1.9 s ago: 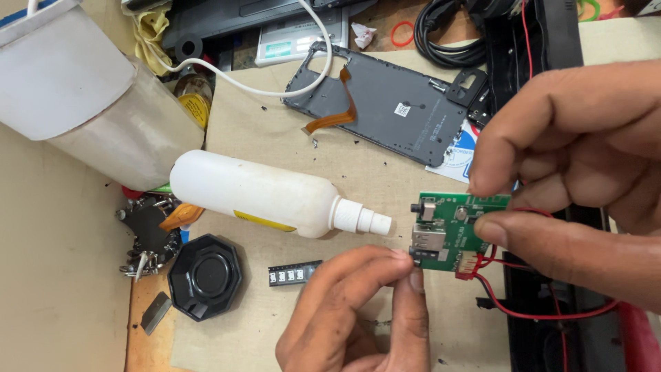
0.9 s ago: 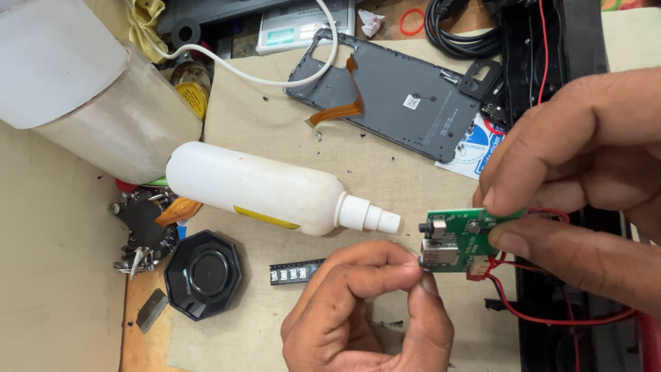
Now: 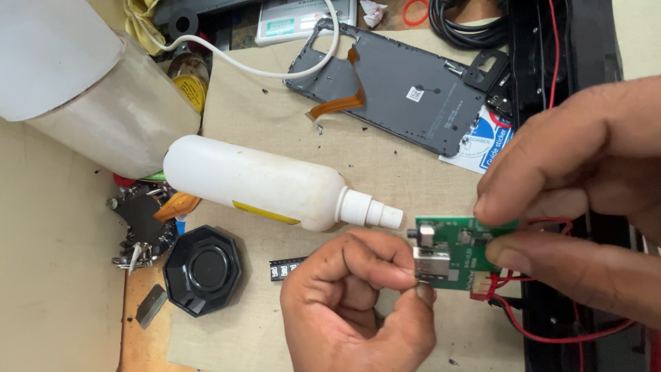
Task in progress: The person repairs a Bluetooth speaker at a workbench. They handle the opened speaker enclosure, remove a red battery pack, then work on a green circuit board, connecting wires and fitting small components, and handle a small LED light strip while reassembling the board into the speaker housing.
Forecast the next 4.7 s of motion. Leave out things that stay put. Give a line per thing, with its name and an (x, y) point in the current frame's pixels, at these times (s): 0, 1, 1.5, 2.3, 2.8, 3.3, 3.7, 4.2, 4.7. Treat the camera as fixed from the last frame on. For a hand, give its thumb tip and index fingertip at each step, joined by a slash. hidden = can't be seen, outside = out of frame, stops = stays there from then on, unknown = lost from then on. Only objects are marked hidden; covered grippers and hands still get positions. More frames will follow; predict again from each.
green circuit board: (460, 253) (432, 256) (440, 244) (460, 252) (459, 253) (460, 253) (458, 255) stops
tiny silver micro-USB connector: (421, 281) (415, 298) (418, 281) (432, 285) (438, 295) stops
left hand: (421, 293)/(398, 288) (404, 303)/(391, 245) (412, 287)/(388, 232) (425, 290)/(409, 283) (431, 301)/(414, 292) (433, 303)/(412, 294) (431, 303)/(410, 291) (427, 300)/(410, 290) (426, 300)/(406, 290)
right hand: (507, 254)/(500, 203) (462, 212)/(463, 203) (477, 205)/(499, 196) (504, 222)/(521, 192) (505, 211)/(510, 175) (505, 212)/(506, 177) (502, 217)/(505, 180) (498, 214)/(501, 176) (499, 220)/(503, 183)

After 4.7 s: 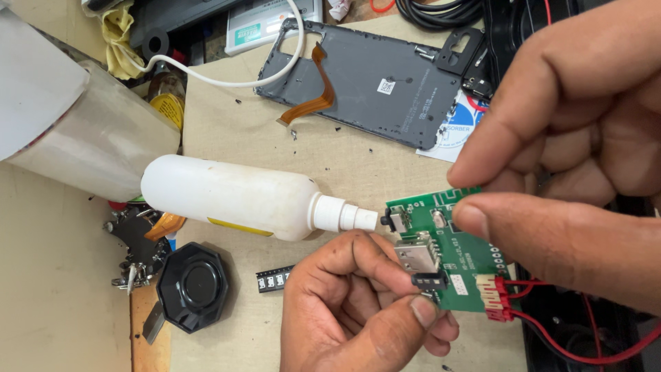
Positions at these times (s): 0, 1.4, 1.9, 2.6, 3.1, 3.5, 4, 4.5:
green circuit board: (444, 251) (539, 234) (614, 240) (599, 264) (642, 290) outside (545, 256) (532, 274)
tiny silver micro-USB connector: (428, 296) hidden (550, 303) (553, 320) (526, 306) (505, 296) (481, 285) (481, 305)
left hand: (418, 300)/(398, 290) (469, 276)/(392, 247) (597, 324)/(538, 303) (583, 335)/(524, 312) (605, 332)/(582, 323) (567, 317)/(558, 312) (480, 289)/(417, 284) (494, 285)/(434, 300)
right hand: (488, 211)/(487, 170) (566, 233)/(560, 197) outside (626, 301)/outside outside outside (573, 297)/(543, 221) (541, 292)/(525, 245)

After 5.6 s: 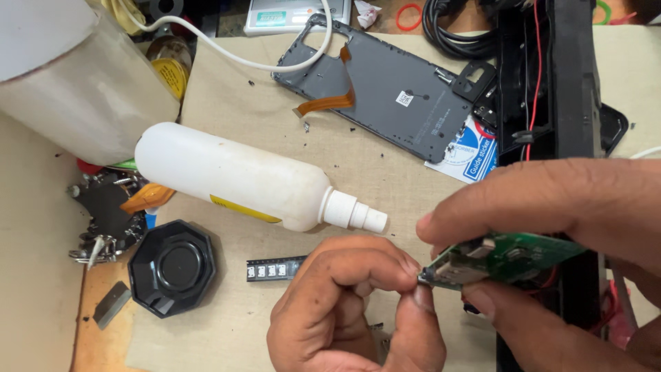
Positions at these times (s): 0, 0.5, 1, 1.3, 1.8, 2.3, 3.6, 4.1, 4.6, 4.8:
green circuit board: (498, 259) (488, 258) (477, 257) (468, 242) (470, 237) (468, 243) (473, 241) (463, 244) stops
tiny silver micro-USB connector: (424, 280) (417, 276) (414, 277) (412, 269) (417, 279) (434, 314) (398, 298) (405, 296) (400, 292) (409, 280)
left hand: (417, 285)/(402, 274) (417, 288)/(395, 279) (411, 289)/(389, 279) (407, 283)/(391, 255) (408, 286)/(401, 276) (438, 329)/(435, 324) (402, 293)/(387, 289) (399, 295)/(389, 287) (397, 289)/(382, 282) (401, 288)/(377, 269)
right hand: (472, 298)/(446, 219) (457, 295)/(420, 214) (478, 255)/(444, 192) (468, 227)/(443, 173) (473, 224)/(449, 175) (485, 223)/(463, 182) (485, 212)/(460, 172) (473, 221)/(457, 166) (476, 226)/(452, 175) (472, 223)/(456, 168)

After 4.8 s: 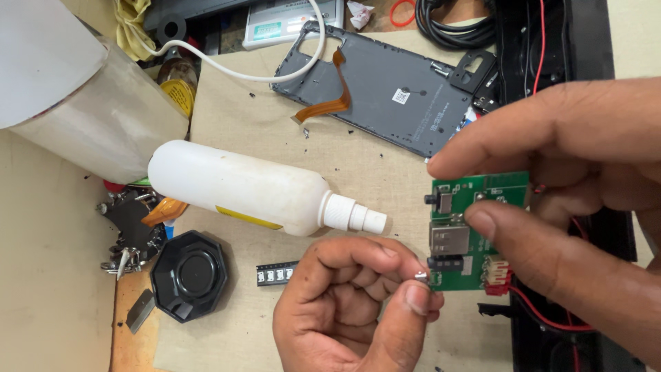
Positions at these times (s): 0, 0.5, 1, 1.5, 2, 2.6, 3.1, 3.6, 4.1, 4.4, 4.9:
green circuit board: (474, 234) (479, 231) (470, 241) (468, 249) (480, 230) (483, 228) (476, 238) (458, 251) (435, 194) (431, 166) (429, 126)
tiny silver micro-USB connector: (421, 276) (439, 278) (443, 276) (443, 273) (443, 270) (442, 268) (440, 275) hidden hidden hidden hidden
left hand: (413, 284)/(389, 266) (434, 282)/(397, 255) (437, 284)/(383, 244) (438, 283)/(383, 238) (432, 281)/(422, 256) (434, 281)/(423, 263) (432, 283)/(419, 265) (448, 289)/(445, 266) (438, 229)/(434, 220) (430, 200)/(429, 198) (436, 154)/(428, 166)
right hand: (482, 214)/(462, 160) (493, 215)/(470, 163) (495, 243)/(455, 202) (479, 246)/(435, 203) (499, 212)/(470, 166) (501, 200)/(480, 157) (489, 229)/(481, 197) (456, 235)/(419, 212) (660, 333)/(655, 256) outside (606, 207)/(653, 161)

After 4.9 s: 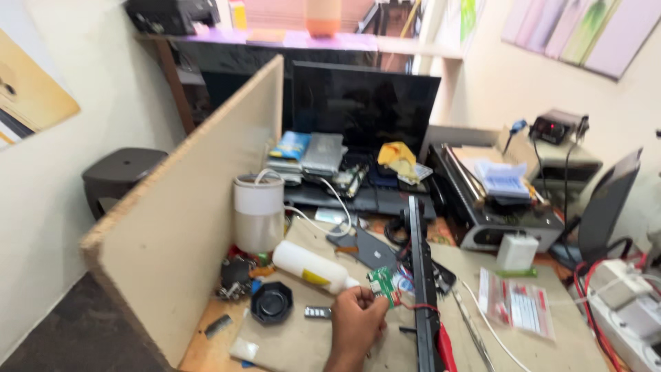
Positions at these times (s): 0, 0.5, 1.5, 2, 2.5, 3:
green circuit board: (383, 285) (378, 279) (403, 304) (404, 301) (402, 291) (401, 291)
left hand: (385, 300)/(380, 308) (383, 292)/(378, 302) (416, 331)/(381, 279) (411, 326)/(395, 291) (406, 318)/(399, 283) (406, 311)/(398, 280)
right hand: outside/(497, 350) outside (425, 351)/(440, 304) (429, 322)/(430, 303) (420, 322)/(422, 309) (420, 321)/(422, 311)

